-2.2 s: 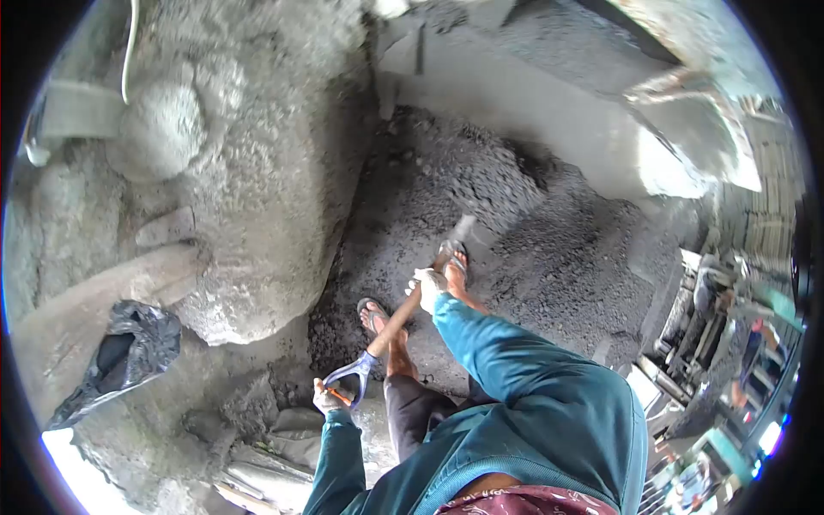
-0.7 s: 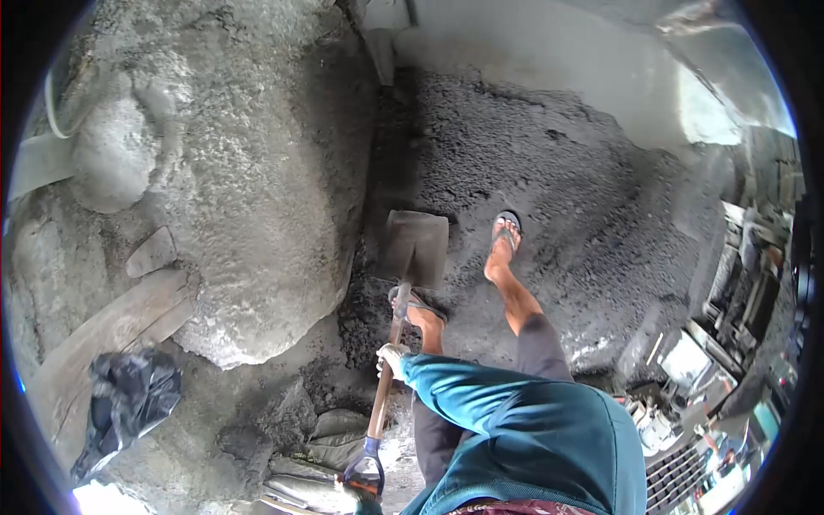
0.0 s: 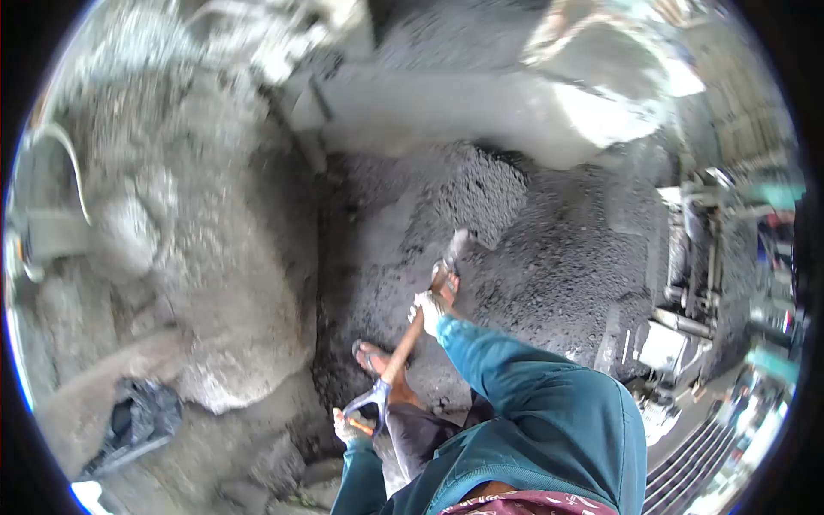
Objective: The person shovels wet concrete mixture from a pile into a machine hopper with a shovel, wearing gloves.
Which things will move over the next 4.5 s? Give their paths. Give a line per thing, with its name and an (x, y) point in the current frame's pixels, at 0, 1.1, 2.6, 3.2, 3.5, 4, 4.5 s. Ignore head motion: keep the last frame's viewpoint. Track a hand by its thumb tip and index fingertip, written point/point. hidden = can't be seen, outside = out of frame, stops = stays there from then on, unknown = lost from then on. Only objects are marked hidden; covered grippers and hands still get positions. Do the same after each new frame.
shovel with wooden shaft and blue D-handle: (427, 304) (711, 333) (613, 291) (759, 363) (747, 372) (548, 293) (570, 222)
left hand: (332, 408)/(353, 416) (544, 406)/(537, 397) (412, 364)/(428, 372) (672, 428)/(679, 411) (658, 385)/(654, 374) (569, 270)/(564, 269) (565, 166)/(558, 167)
right hand: (418, 293)/(419, 297) (719, 303)/(719, 296) (600, 286)/(600, 292) (751, 334)/(752, 327) (717, 389)/(719, 380) (557, 470)/(577, 451) (598, 458)/(597, 439)

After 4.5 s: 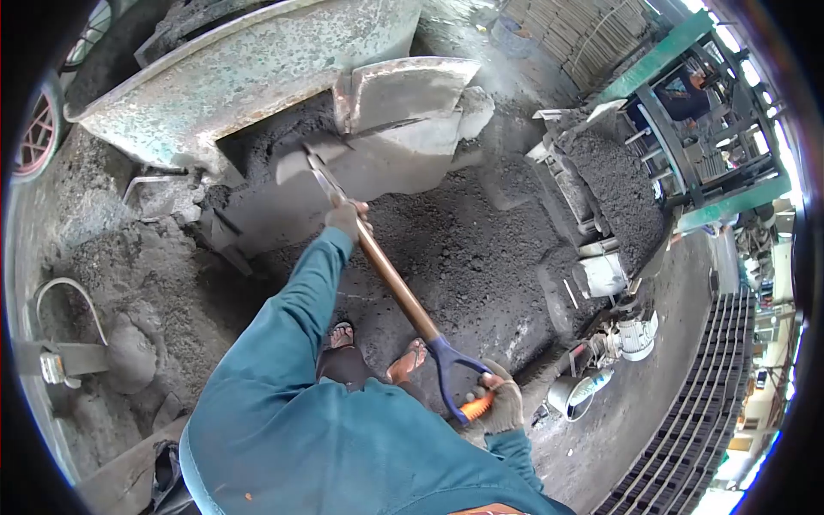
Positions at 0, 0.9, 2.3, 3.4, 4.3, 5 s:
shovel with wooden shaft and blue D-handle: (363, 238) (367, 310) (444, 193) (294, 313) (369, 375) (343, 354)
left hand: (363, 204)/(360, 207) (361, 278)/(362, 281) (425, 175)/(423, 179) (310, 301)/(314, 304) (375, 373)/(377, 377) (351, 351)/(354, 349)
right hand: (491, 375)/(486, 362) (509, 408)/(500, 405) (611, 244)/(600, 241) (333, 310)/(340, 294) (447, 444)/(444, 444) (405, 429)/(416, 423)

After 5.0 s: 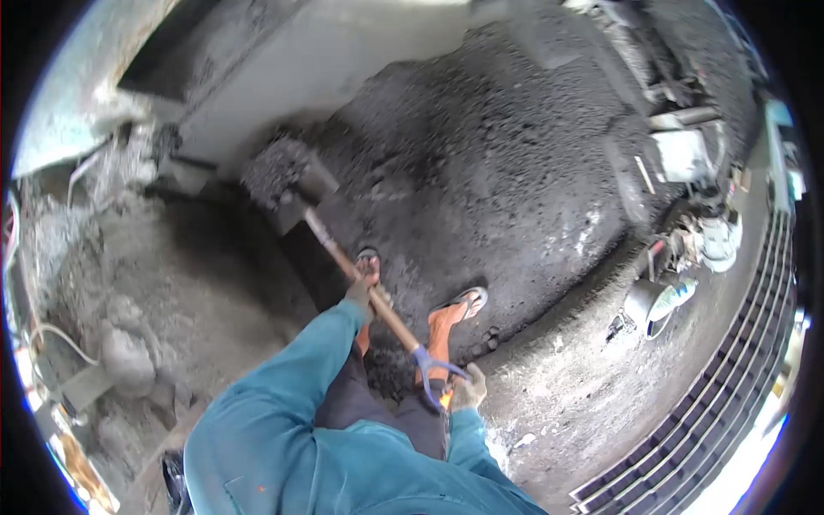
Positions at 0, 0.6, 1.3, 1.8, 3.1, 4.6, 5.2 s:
shovel with wooden shaft and blue D-handle: (362, 283) (511, 313) (524, 258) (667, 234) (769, 116) hidden hidden
left hand: (373, 276)/(377, 273) (530, 279)/(523, 288) (550, 218)/(541, 234) (740, 251)/(729, 266) unknown
right hand: (455, 377)/(469, 365) (512, 447)/(525, 436) (533, 431)/(544, 432) (532, 424)/(529, 420) (729, 341)/(724, 337) unknown

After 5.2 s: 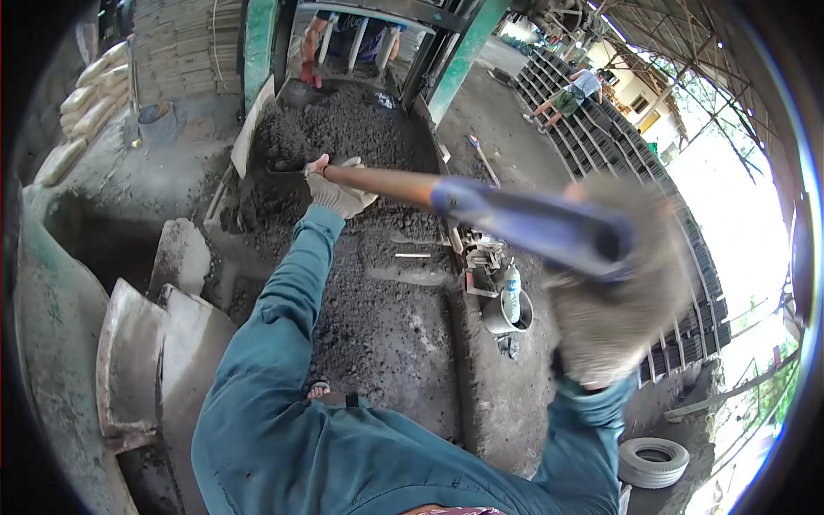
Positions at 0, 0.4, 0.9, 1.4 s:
shovel with wooden shaft and blue D-handle: (360, 179) (392, 197) (366, 420) (318, 512)
left hand: (328, 158)/(357, 165) (375, 160)/(377, 167) (352, 413)/(353, 413) (303, 497)/(306, 497)
right hand: (556, 239)/(612, 194) (521, 320)/(520, 319) (501, 375)/(501, 379) (340, 484)/(328, 470)

